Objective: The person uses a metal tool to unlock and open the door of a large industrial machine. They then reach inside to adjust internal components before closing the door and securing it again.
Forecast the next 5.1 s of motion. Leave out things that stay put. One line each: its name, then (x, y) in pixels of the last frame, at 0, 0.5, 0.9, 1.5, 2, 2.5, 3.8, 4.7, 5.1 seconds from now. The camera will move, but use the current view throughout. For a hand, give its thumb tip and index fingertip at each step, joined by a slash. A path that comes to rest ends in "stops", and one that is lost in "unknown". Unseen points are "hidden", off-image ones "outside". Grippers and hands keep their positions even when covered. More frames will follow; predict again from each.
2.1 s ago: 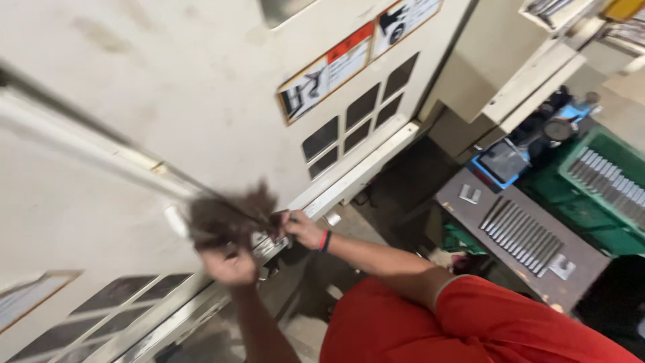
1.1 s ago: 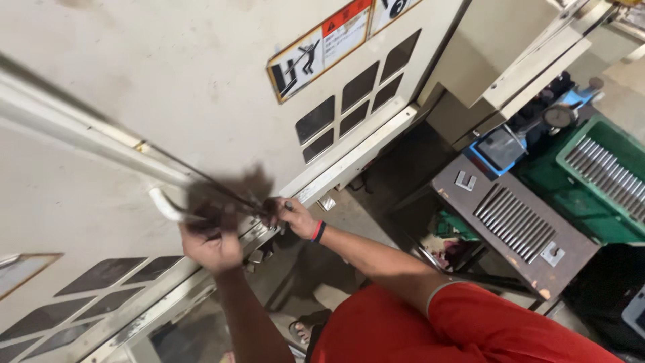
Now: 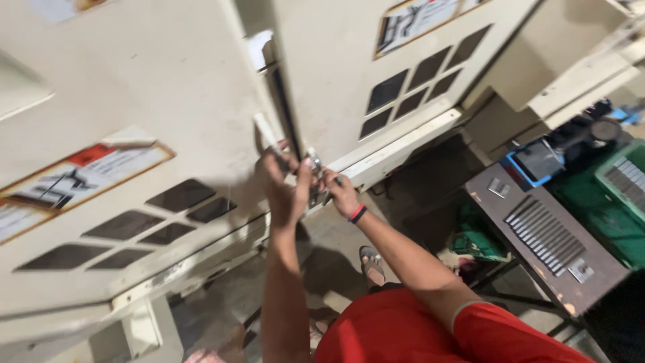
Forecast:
cream sliding machine door with white handle and peeling warning label: (106, 161) (152, 157) (166, 154) (171, 151) (180, 153) (174, 157) (80, 167) (85, 151) (83, 151)
short metal rod: (332, 189) (329, 192) (327, 190) (326, 188) (323, 188) (320, 191) (329, 181) (326, 168) (323, 172)
left hand: (306, 163)/(288, 145) (299, 166)/(273, 151) (297, 167)/(270, 150) (296, 168)/(268, 150) (296, 167)/(264, 151) (294, 169)/(265, 153) (303, 155)/(279, 136) (299, 136)/(295, 132) (297, 135)/(287, 145)
right hand: (324, 174)/(322, 188) (325, 179)/(319, 195) (322, 180)/(314, 195) (322, 172)/(306, 186) (318, 178)/(305, 190) (315, 190)/(312, 196) (328, 165)/(322, 179) (325, 150)/(325, 171) (323, 153)/(323, 175)

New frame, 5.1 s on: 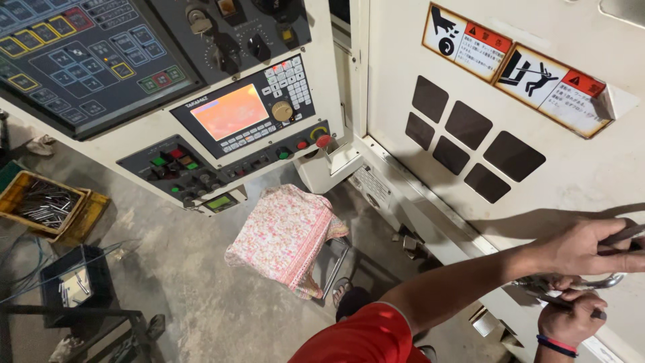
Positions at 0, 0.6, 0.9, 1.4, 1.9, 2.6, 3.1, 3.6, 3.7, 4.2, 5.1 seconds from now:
left hand: (642, 267)/(608, 256) (634, 262)/(626, 248) (629, 261)/(624, 247) (639, 268)/(622, 252) (637, 265)/(630, 249) (637, 267)/(618, 254) (637, 266)/(622, 251) (642, 269)/(610, 253) (640, 269)/(613, 253) (634, 269)/(622, 252) (644, 272)/(605, 255)

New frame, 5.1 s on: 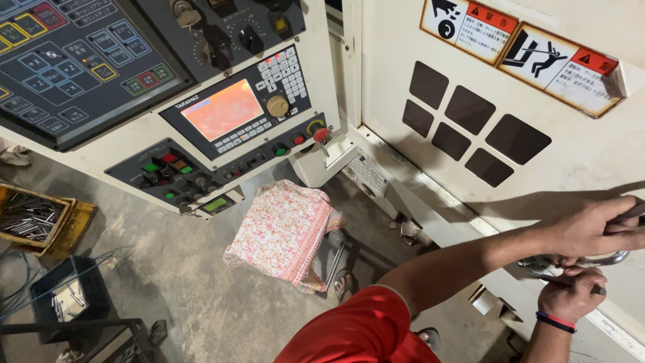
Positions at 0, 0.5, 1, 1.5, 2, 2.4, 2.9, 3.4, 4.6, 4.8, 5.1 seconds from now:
cream sliding machine door with white handle and peeling warning label: (519, 73) (518, 75) (521, 73) (518, 71) (513, 75) (517, 63) (517, 71) (508, 73) (501, 89) stops
short metal rod: (570, 283) (573, 284) (571, 284) (573, 282) (576, 282) (572, 280) (576, 287) (585, 299) (614, 272) stops
left hand: outside/(609, 229) outside/(611, 233) outside outside outside outside outside outside outside outside outside
right hand: (604, 282)/(567, 281) (602, 283)/(568, 282) (604, 281)/(568, 279) (602, 277)/(566, 278) (592, 274)/(563, 274) (598, 271)/(565, 274) (590, 276)/(574, 287) (631, 293)/(592, 283) (613, 257)/(600, 250) stops

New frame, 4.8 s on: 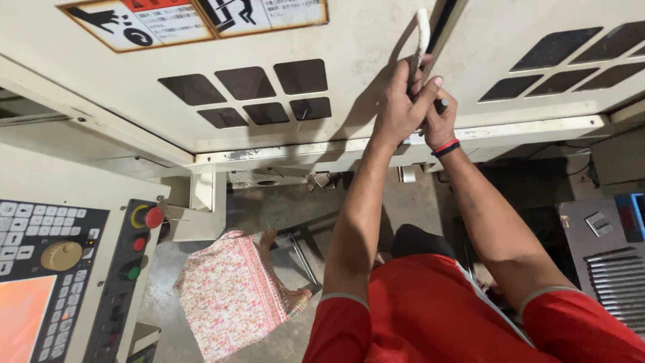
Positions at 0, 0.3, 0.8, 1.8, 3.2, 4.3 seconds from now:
cream sliding machine door with white handle and peeling warning label: (242, 42) (244, 41) (234, 39) (187, 42) (173, 47) (173, 49)
left hand: (437, 80)/(426, 60) (437, 80)/(428, 59) (433, 78)/(423, 56) (383, 77)/(370, 61) (368, 80)/(355, 63) (369, 80)/(355, 62)
right hand: (425, 94)/(417, 95) (426, 96)/(419, 95) (450, 95)/(428, 103) (411, 94)/(421, 108) stops

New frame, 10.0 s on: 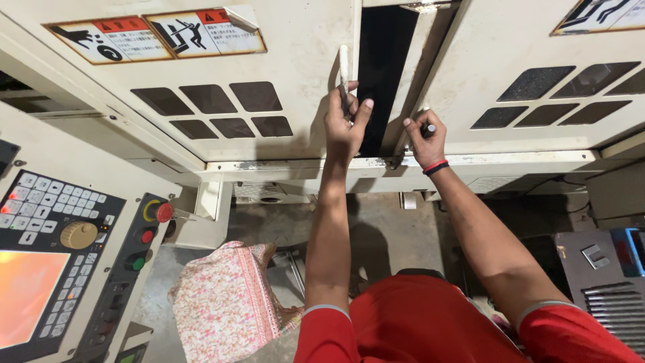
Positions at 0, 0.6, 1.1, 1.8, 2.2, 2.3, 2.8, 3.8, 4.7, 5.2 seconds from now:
cream sliding machine door with white handle and peeling warning label: (199, 55) (199, 56) (198, 56) (199, 51) (198, 52) (197, 51) (198, 52) (185, 41) (189, 33) (187, 35)
right hand: (407, 120)/(418, 130) (406, 120)/(418, 131) (406, 119)/(418, 131) (408, 120)/(419, 130) (407, 120)/(418, 130) (406, 120)/(418, 130) (405, 124)/(416, 132) (404, 133)/(413, 136) (410, 125)/(418, 133) (410, 127)/(420, 132)

